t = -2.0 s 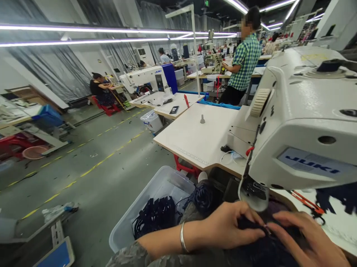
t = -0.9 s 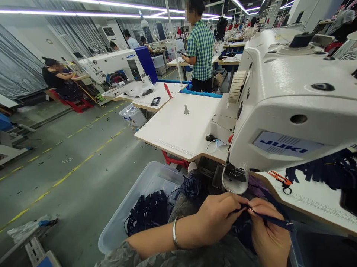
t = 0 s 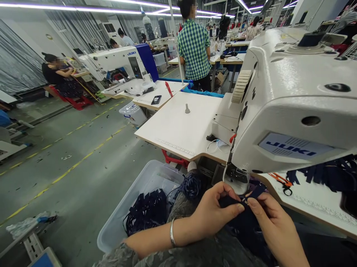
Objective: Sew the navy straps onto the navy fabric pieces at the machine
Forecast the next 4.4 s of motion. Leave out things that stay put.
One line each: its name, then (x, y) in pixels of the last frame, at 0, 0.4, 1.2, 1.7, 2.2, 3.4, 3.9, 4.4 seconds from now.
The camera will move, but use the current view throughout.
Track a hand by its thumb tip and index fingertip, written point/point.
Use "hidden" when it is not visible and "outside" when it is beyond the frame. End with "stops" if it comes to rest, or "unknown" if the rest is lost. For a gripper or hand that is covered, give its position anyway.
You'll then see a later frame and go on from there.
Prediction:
navy patterned fabric piece: (248, 231) (248, 230) (245, 223) (247, 219) (249, 217) (246, 215) (254, 219) (247, 229)
short navy strap: (254, 194) (251, 193) (257, 184) (250, 176) (245, 177) (244, 178) hidden hidden
left hand: (246, 209)/(234, 201) (245, 207)/(230, 204) (233, 201)/(232, 186) (234, 199)/(244, 193) (241, 195)/(241, 179) (241, 192)/(239, 177) (242, 193)/(241, 178) (202, 195)/(202, 199)
right hand: (248, 200)/(245, 198) (247, 200)/(245, 197) (246, 189)/(246, 187) (248, 176)/(249, 177) (246, 166)/(243, 163) (247, 173)/(243, 174) unknown

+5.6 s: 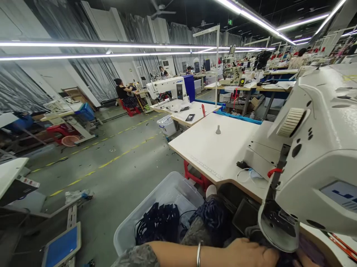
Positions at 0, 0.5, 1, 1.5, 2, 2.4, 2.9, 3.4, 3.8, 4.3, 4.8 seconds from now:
navy patterned fabric piece: (279, 258) (273, 264) outside outside outside outside outside outside outside outside outside
left hand: outside/(268, 255) (272, 228)/(275, 225) (275, 234)/(287, 231) (274, 233)/(285, 222) (272, 233)/(285, 222) (273, 231)/(282, 220) (278, 235)/(285, 224) (276, 243)/(290, 231) (277, 246)/(289, 229) (275, 242)/(287, 227) (272, 233)/(283, 222)

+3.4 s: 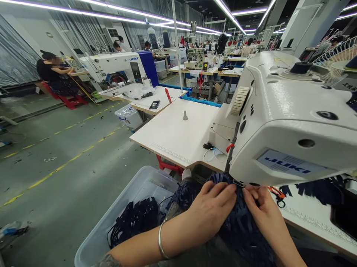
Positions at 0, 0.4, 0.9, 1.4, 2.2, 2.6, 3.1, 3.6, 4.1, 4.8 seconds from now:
navy patterned fabric piece: (241, 226) (245, 226) (246, 228) (242, 223) (241, 217) (263, 235) (247, 241) (252, 238) (252, 234) (242, 231)
short navy strap: hidden hidden hidden hidden hidden hidden hidden (286, 187) (280, 198) (246, 185)
left hand: (231, 209)/(240, 196) (232, 211)/(240, 194) (231, 208)/(239, 192) (229, 202)/(236, 190) (228, 198)/(239, 189) (235, 239)/(250, 213) (237, 199)/(238, 203) (244, 205)/(238, 196) (237, 209)/(242, 202) (237, 209)/(241, 202)
right hand: (245, 190)/(247, 189) (245, 187)/(247, 186) (245, 185)/(246, 188) (244, 183)/(245, 184) (243, 199)/(242, 207) (277, 211)/(278, 204) (296, 173)/(289, 177) (285, 183)/(287, 185) (282, 193)/(277, 195) (246, 185)/(250, 190)

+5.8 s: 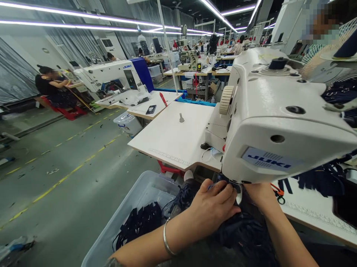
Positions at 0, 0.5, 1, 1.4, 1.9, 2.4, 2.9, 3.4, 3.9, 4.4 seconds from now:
navy patterned fabric piece: (241, 231) (241, 231) (239, 230) (240, 231) (241, 232) (243, 230) (240, 228) (242, 229) (243, 240) (233, 231)
left hand: (240, 211)/(237, 193) (241, 210)/(237, 191) (240, 209)/(234, 192) (238, 211)/(234, 190) (239, 211)/(237, 192) (242, 210)/(238, 189) (240, 209)/(235, 189) (241, 209)/(236, 190) (242, 223)/(239, 213) (225, 208)/(235, 197)
right hand: (240, 173)/(235, 169) (240, 172)/(235, 167) (240, 172)/(232, 168) (236, 172)/(232, 164) (239, 176)/(234, 170) (239, 174)/(234, 169) (239, 175)/(233, 168) (246, 186)/(245, 181) (249, 220)/(244, 221) (235, 193)/(235, 191)

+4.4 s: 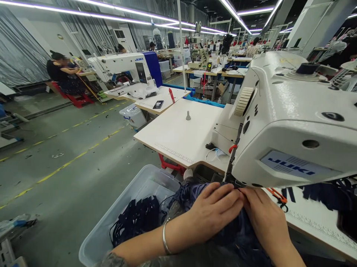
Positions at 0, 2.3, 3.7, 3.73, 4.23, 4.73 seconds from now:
navy patterned fabric piece: (237, 231) (246, 222) (246, 229) (246, 229) (245, 230) (241, 229)
left hand: (231, 208)/(241, 198) (218, 199)/(224, 185) (223, 200)/(237, 195) (223, 200)/(238, 195) (224, 200)/(237, 195) (220, 199)/(233, 192)

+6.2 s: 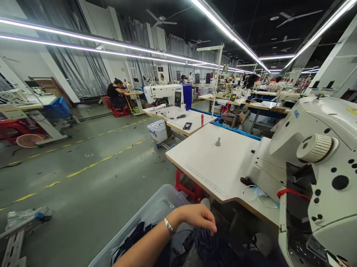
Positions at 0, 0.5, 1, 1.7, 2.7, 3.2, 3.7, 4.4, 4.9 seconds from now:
long navy strap: (211, 234) (188, 205) (290, 265) outside outside outside outside outside outside
left hand: (219, 235)/(212, 237) (188, 204)/(183, 207) outside outside outside outside outside outside outside

